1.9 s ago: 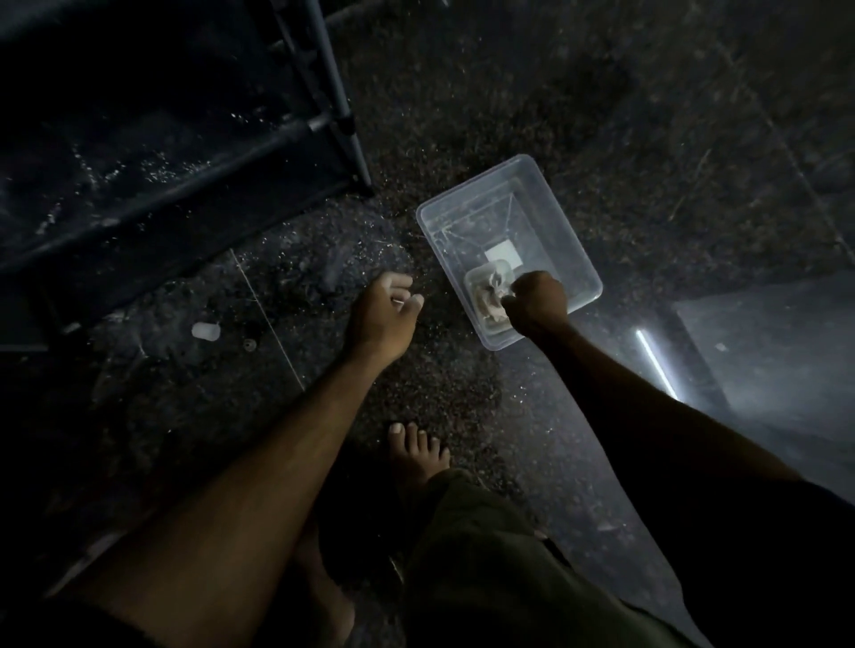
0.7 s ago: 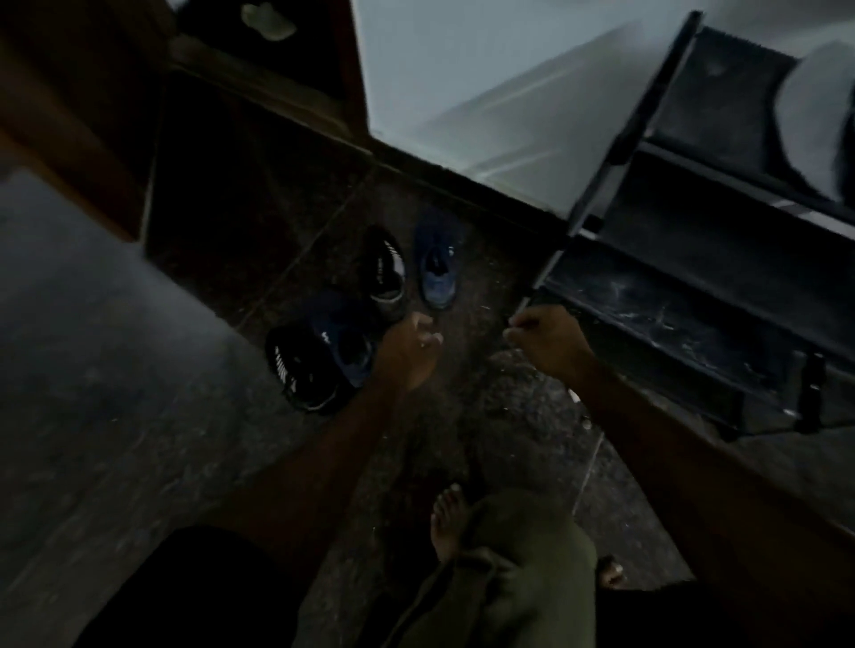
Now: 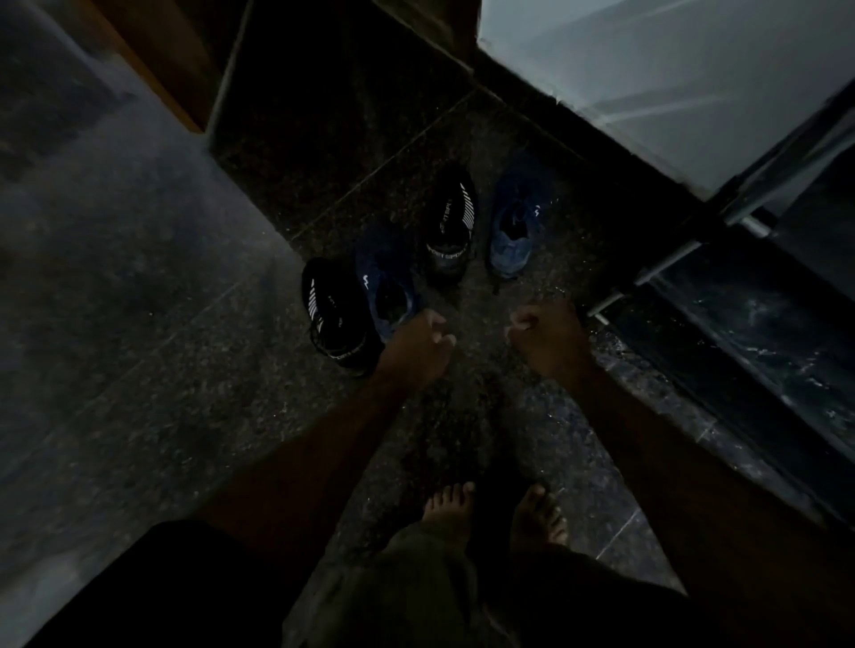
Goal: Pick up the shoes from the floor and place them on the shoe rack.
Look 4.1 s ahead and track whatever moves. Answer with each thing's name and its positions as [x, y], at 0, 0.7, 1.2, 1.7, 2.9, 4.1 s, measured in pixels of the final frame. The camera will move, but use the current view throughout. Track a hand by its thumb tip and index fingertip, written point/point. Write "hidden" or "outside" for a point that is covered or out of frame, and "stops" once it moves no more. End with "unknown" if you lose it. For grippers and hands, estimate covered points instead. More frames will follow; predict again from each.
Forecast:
blue sneaker (left foot): [387, 281] [388, 270] [389, 276] [394, 285] [465, 344] hidden
blue sneaker (right foot): [517, 222] [517, 222] [510, 235] [509, 302] [524, 355] outside
left hand: [452, 334]/[440, 323] [414, 323]/[407, 301] [407, 331]/[406, 307] [414, 343]/[407, 320] [465, 409]/[460, 401] outside
right hand: [509, 331]/[514, 327] [496, 281]/[508, 280] [500, 291]/[510, 279] [501, 351]/[498, 340] [510, 412]/[512, 400] unknown

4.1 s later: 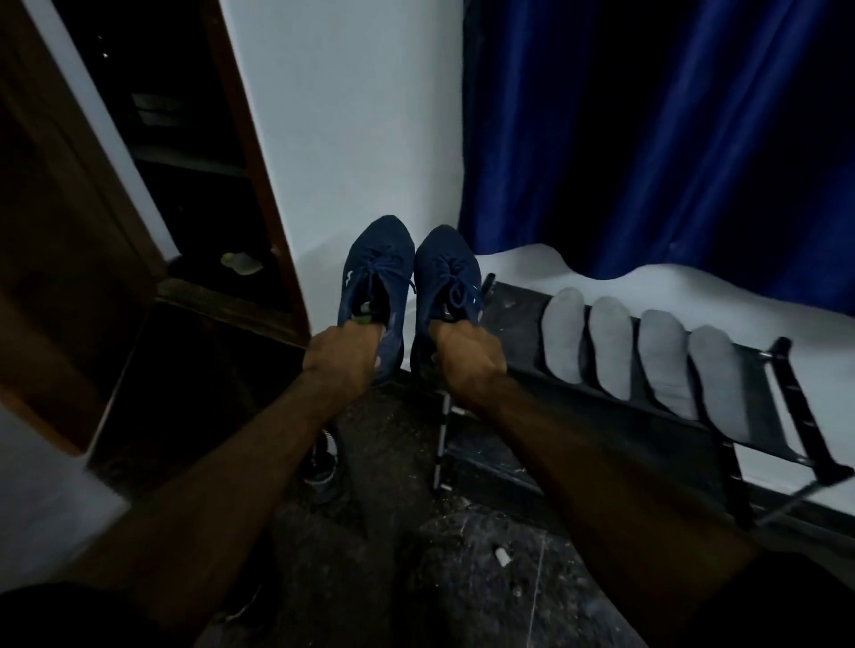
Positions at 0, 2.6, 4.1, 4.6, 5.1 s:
blue sneaker (left foot): [375, 291] [341, 536] hidden hidden hidden
blue sneaker (right foot): [446, 294] [379, 523] hidden hidden hidden
left hand: [377, 354]/[376, 330] [358, 594]/[350, 582] [730, 419]/[699, 417] [675, 378]/[649, 374] [650, 385]/[635, 371]
right hand: [439, 353]/[436, 334] [374, 590]/[380, 579] [782, 447]/[794, 447] [762, 413]/[763, 426] [742, 413]/[753, 416]

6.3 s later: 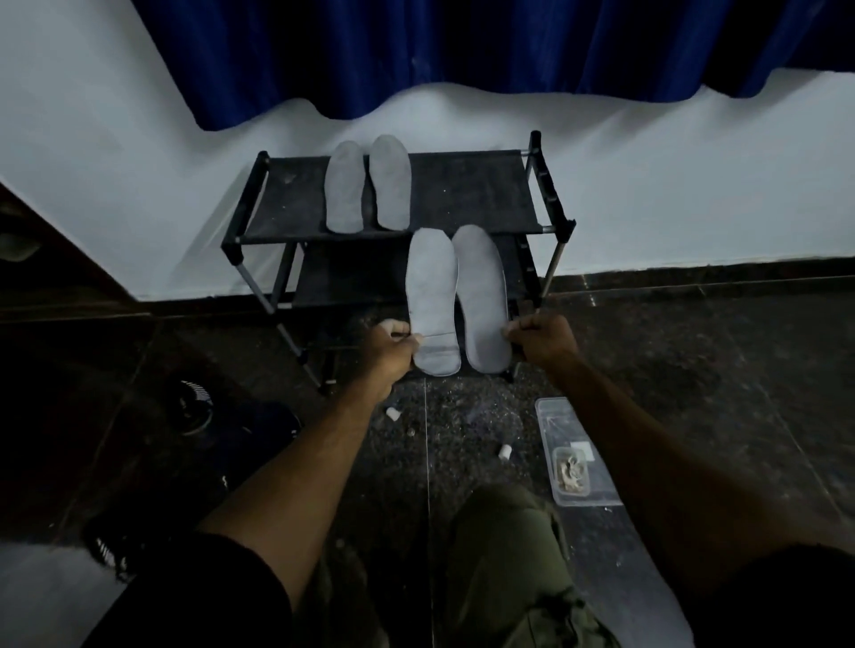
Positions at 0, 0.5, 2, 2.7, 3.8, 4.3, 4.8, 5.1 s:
grey insole (left foot): [345, 187] [345, 187] [345, 187] [345, 187] [345, 187] [342, 190] [343, 191] [323, 208]
grey insole with creased heel: [433, 302] [423, 307] [432, 261] [415, 261] stops
darker grey insole: [481, 298] [472, 299] [472, 265] [471, 268] [457, 267] stops
left hand: [419, 337]/[413, 333] [414, 338]/[410, 335] [426, 276]/[421, 277] [415, 268]/[404, 274] [303, 195]/[306, 204] [331, 209]/[322, 213] [333, 207]/[323, 209] [319, 235]/[313, 241]
right hand: [504, 333]/[507, 337] [493, 329]/[494, 330] [483, 276]/[492, 279] [486, 271]/[490, 281] [400, 187]/[403, 194] [405, 206]/[418, 211] [405, 208]/[415, 209] [402, 221]/[404, 224]

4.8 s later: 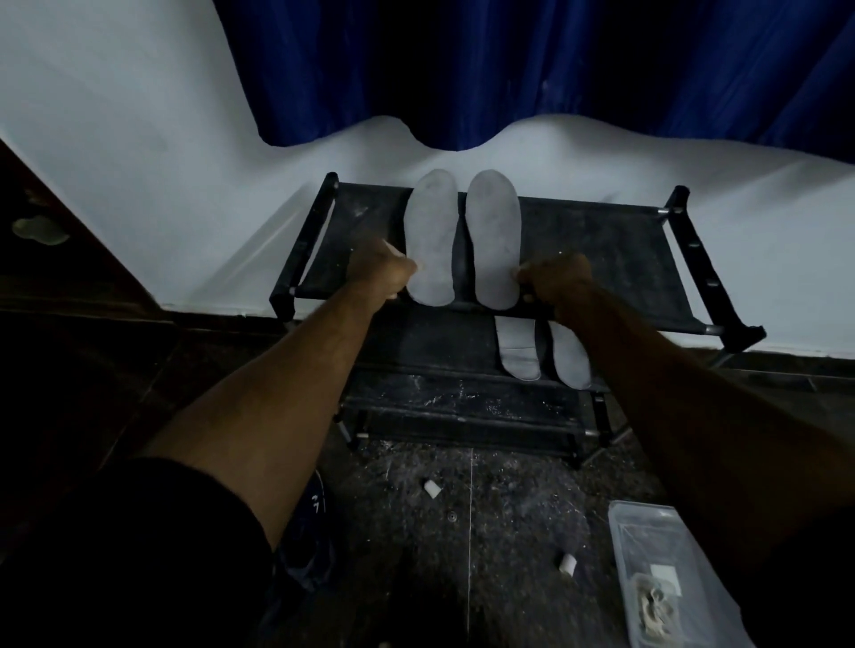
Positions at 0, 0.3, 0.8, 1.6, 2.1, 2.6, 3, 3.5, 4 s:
grey insole (left foot): [432, 238] [412, 263] [408, 412] [430, 347] [432, 323] [433, 322] [431, 322] [432, 325] [428, 329]
grey insole (right foot): [494, 239] [500, 253] [477, 403] [495, 351] [480, 331] [476, 329] [474, 329] stops
left hand: [419, 259]/[404, 258] [403, 301]/[391, 304] [394, 464]/[382, 461] [419, 364]/[407, 364] [425, 332]/[414, 333] [419, 334]/[416, 333] [416, 332]/[411, 331] [418, 332]/[409, 336] [331, 435]/[331, 430]
right hand: [515, 273]/[525, 273] [520, 296]/[525, 303] [508, 468]/[508, 472] [515, 369]/[517, 375] [492, 346]/[495, 349] [495, 346]/[495, 350] [495, 343]/[496, 348] [490, 346]/[495, 351] [443, 401]/[444, 410]

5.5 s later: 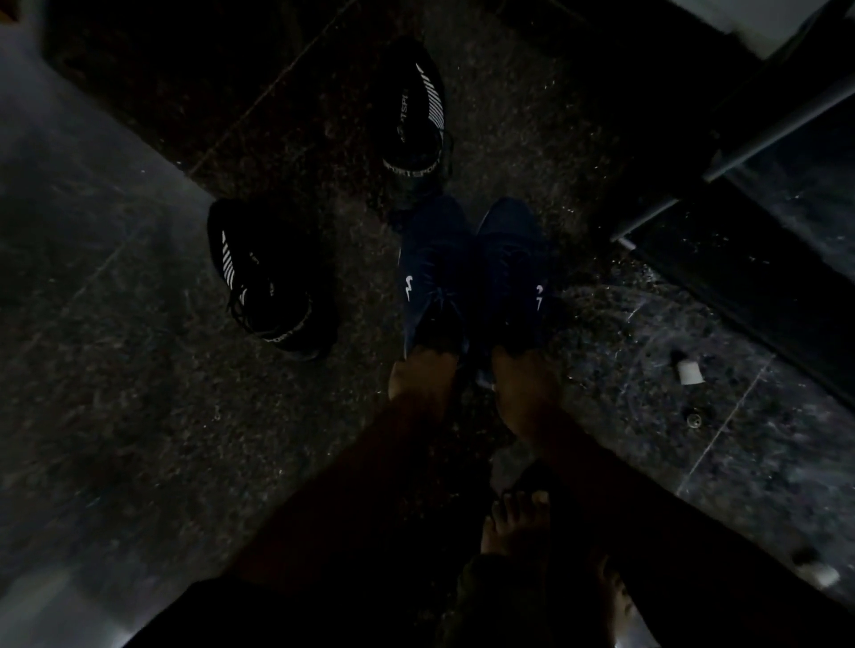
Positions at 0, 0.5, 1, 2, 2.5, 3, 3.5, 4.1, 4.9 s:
blue sneaker (left foot): [436, 283] [438, 283] outside hidden hidden hidden hidden hidden hidden
blue sneaker (right foot): [513, 283] [566, 195] outside hidden hidden hidden hidden hidden hidden
left hand: [448, 374]/[442, 356] [457, 371]/[451, 346] [505, 45]/outside unknown

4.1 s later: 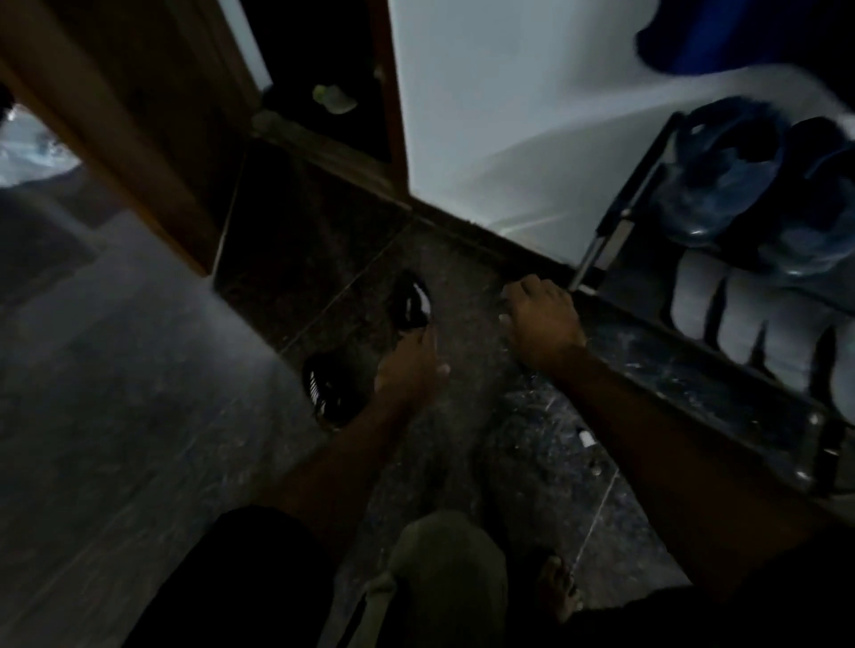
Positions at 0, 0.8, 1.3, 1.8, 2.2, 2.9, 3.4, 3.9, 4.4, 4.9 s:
black sneaker with white stripes (left foot): [329, 390] [329, 390] [329, 391] [334, 396] [379, 393] [384, 350] [421, 207] [704, 17] outside outside
black sneaker with white stripes (right foot): [412, 305] [412, 305] [413, 320] [426, 366] [416, 381] [427, 342] [495, 206] [839, 48] outside outside
left hand: [447, 366]/[432, 330] [373, 410]/[361, 391] [365, 427]/[353, 402] [363, 425]/[360, 414] [400, 438]/[395, 427] [397, 391]/[396, 388] [441, 271]/[434, 267] [699, 135]/[710, 136] outside outside
right hand: [504, 318]/[511, 294] [418, 371]/[421, 348] [422, 356]/[420, 341] [427, 401]/[426, 399] [418, 428]/[416, 422] [425, 389]/[427, 385] [489, 282]/[481, 270] outside/[836, 113] outside outside

